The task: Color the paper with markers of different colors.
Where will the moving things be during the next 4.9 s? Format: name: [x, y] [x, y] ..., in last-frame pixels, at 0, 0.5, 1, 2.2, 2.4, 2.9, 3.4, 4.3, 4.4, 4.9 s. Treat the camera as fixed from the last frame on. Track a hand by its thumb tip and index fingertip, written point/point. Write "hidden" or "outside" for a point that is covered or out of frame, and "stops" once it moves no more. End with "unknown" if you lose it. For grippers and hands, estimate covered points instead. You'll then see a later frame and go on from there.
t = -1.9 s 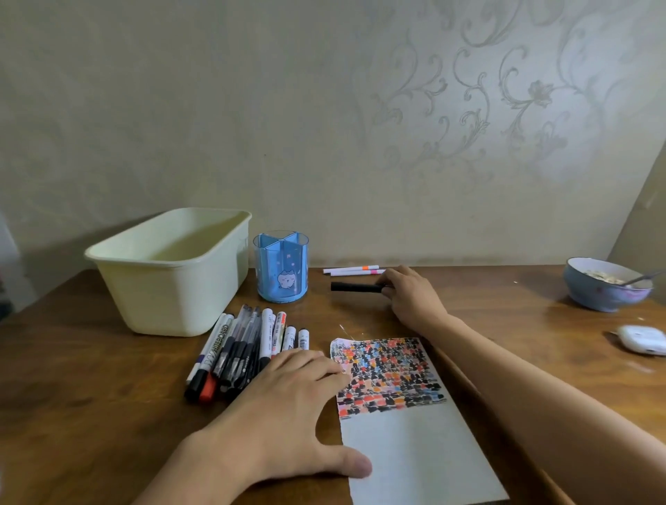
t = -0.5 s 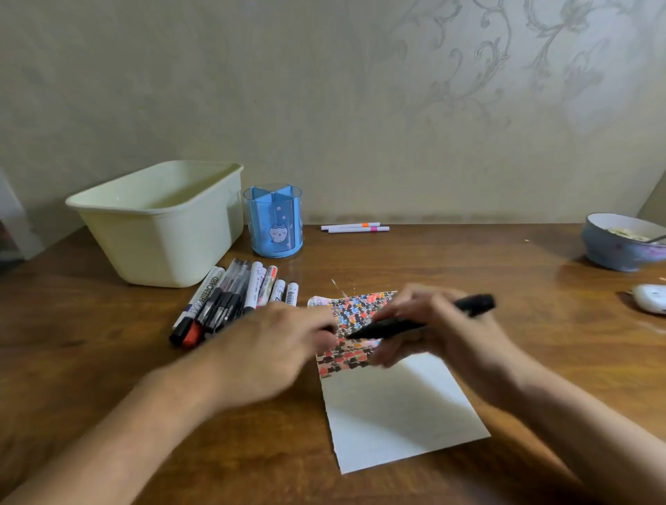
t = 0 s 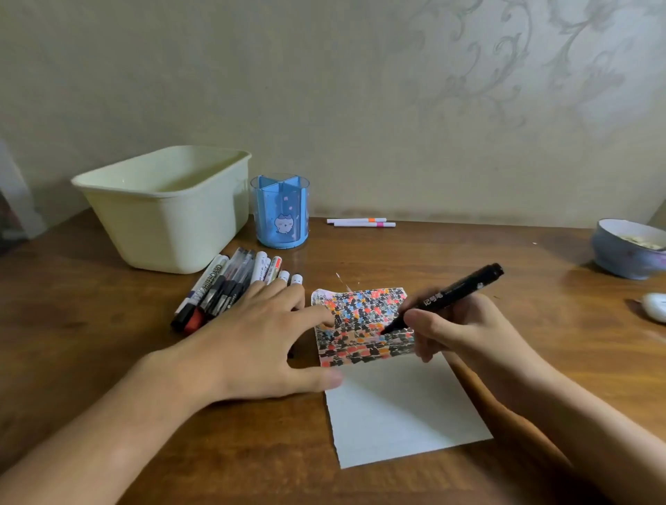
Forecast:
black marker: [442, 298] [404, 329] [402, 329] [400, 333] [401, 331] [403, 329] [402, 333] [420, 305] [415, 305] [403, 303]
left hand: [346, 374]/[343, 319] [367, 403]/[358, 323] [366, 403]/[357, 324] [365, 401]/[356, 327] [365, 400]/[356, 327] [365, 402]/[358, 325] [366, 402]/[359, 326] [333, 314]/[347, 291] [334, 314]/[347, 296] [343, 325]/[358, 296]
right hand: [407, 317]/[401, 317] [371, 350]/[375, 353] [371, 353]/[372, 353] [369, 354]/[371, 354] [370, 352]/[373, 353] [372, 355]/[376, 354] [368, 359]/[372, 355] [409, 302]/[406, 306] [417, 284]/[403, 298] [426, 290]/[412, 297]

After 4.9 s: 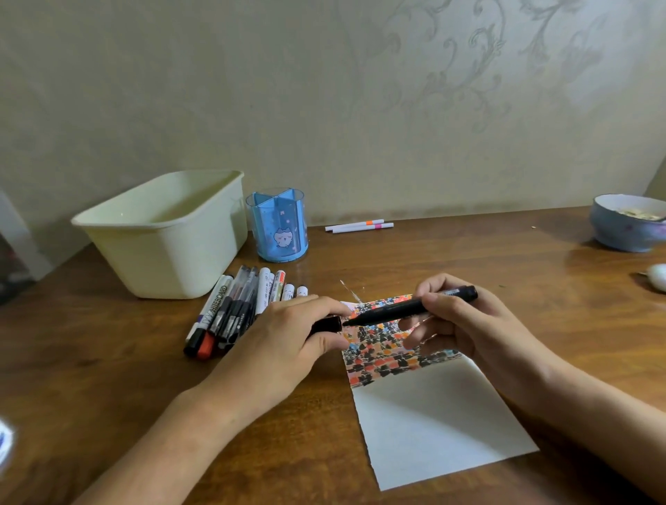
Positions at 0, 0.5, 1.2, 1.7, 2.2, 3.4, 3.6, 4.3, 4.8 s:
black marker: [408, 308] [389, 320] [389, 322] [390, 320] [354, 319] [237, 312] [222, 311] stops
left hand: [352, 334]/[363, 303] [363, 344]/[374, 303] [354, 328]/[349, 319] [362, 326]/[349, 316] [345, 347]/[377, 299] [304, 306]/[311, 280] [373, 367]/[369, 314] [354, 374]/[348, 310] [350, 371]/[346, 313]
right hand: [429, 292]/[417, 298] [413, 313]/[408, 309] [404, 326]/[402, 320] [405, 315]/[405, 317] [408, 321]/[397, 287] [419, 314]/[402, 317] [427, 296]/[413, 290] [371, 239]/[364, 220] [374, 234]/[372, 219]

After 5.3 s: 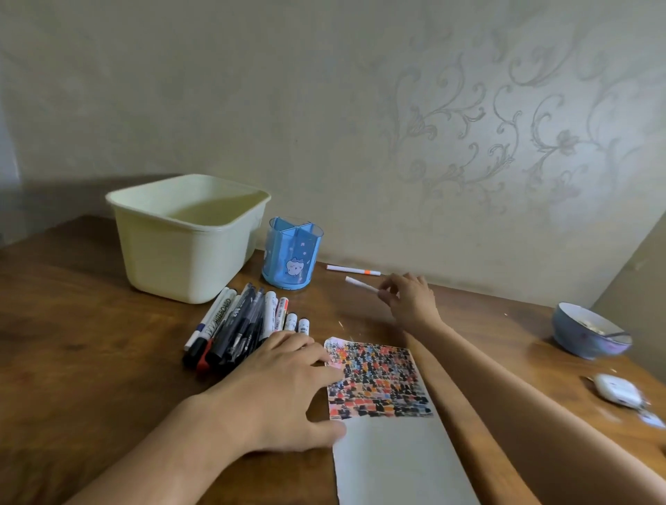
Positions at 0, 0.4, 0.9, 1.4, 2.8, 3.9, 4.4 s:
white marker with pink band: [369, 287] [427, 340] [426, 376] [433, 385] [418, 389] [417, 392] [421, 389]
left hand: [354, 419]/[356, 358] [366, 432]/[363, 363] [395, 396]/[378, 385] [379, 384]/[362, 399] [382, 471]/[371, 380] stops
right hand: [382, 289]/[382, 291] [429, 345]/[423, 359] [432, 365]/[428, 381] [424, 370]/[396, 387] [391, 411]/[389, 417] stops

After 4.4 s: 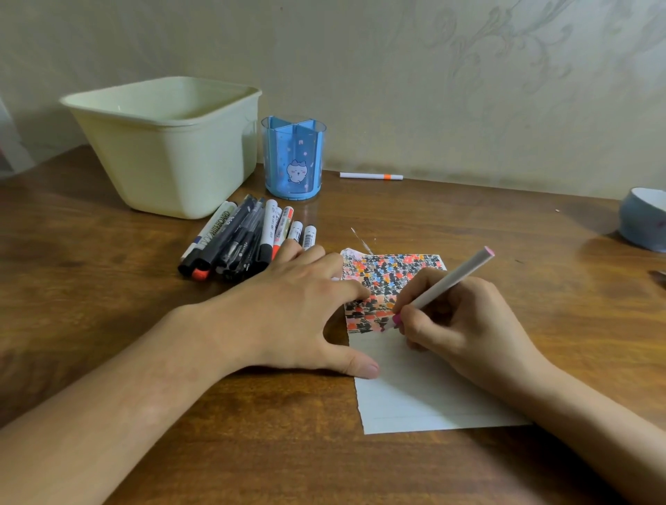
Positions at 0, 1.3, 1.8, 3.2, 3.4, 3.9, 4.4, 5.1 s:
white marker with pink band: [441, 287] [435, 294] [441, 289] [437, 263] [430, 267] [406, 275] [407, 278] [409, 281]
left hand: [388, 366]/[380, 283] [386, 366]/[381, 280] [389, 365]/[384, 279] [362, 287]/[360, 275] [365, 288]/[364, 274] [374, 273]/[377, 265] [372, 273]/[373, 275] [392, 273]/[379, 276]
right hand: [401, 312]/[401, 317] [396, 315]/[393, 322] [406, 316]/[405, 319] [457, 247]/[444, 263] [447, 254]/[437, 263] [427, 280]/[417, 269] [426, 280]/[422, 282] [426, 271]/[427, 289]

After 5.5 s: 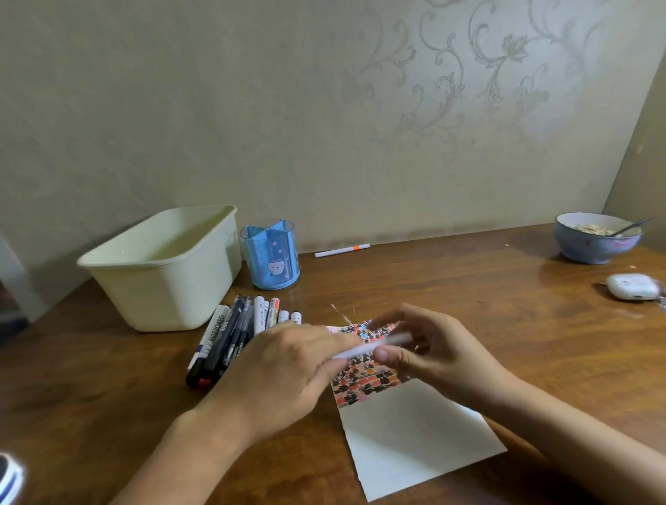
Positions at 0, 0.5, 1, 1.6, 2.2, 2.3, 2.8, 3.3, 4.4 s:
white marker with pink band: [364, 349] [238, 298] [244, 312] [251, 330] stops
white marker with orange band: [342, 250] [342, 250] [342, 250] [334, 250] [344, 258] [354, 255] [404, 332] [409, 352] [418, 360]
left hand: [346, 370]/[368, 340] [240, 315]/[245, 321] [269, 316]/[273, 309] [341, 368]/[338, 321] [341, 377]/[335, 332] [342, 377]/[335, 333] [349, 372]/[346, 339] [376, 384]/[371, 371] [370, 424]/[360, 350]
right hand: [376, 352]/[372, 332] [395, 332]/[380, 327] [371, 293]/[359, 283] [349, 255]/[342, 242] [353, 258]/[356, 257] [356, 257]/[359, 259] [398, 329]/[402, 336] [382, 345]/[383, 358] [388, 380]/[382, 374]

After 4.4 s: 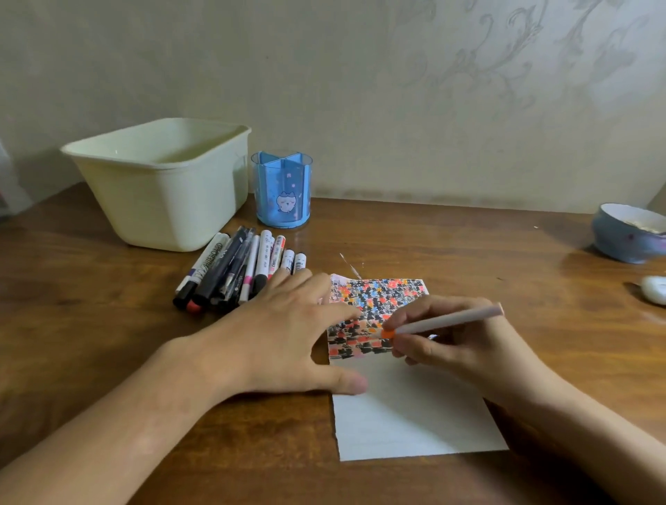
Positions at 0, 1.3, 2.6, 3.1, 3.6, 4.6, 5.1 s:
white marker with orange band: [439, 323] [423, 315] [428, 314] [453, 294] [428, 298] [398, 306] [396, 287]
left hand: [371, 381]/[369, 303] [377, 394]/[368, 309] [380, 392]/[368, 306] [356, 310]/[373, 278] [344, 308]/[381, 234] [355, 307]/[349, 312] [347, 286]/[345, 290]
right hand: [398, 339]/[393, 331] [393, 338]/[388, 339] [399, 339]/[396, 344] [417, 289]/[408, 294] [424, 294]/[403, 300] [412, 315]/[399, 304] [402, 293]/[388, 292]

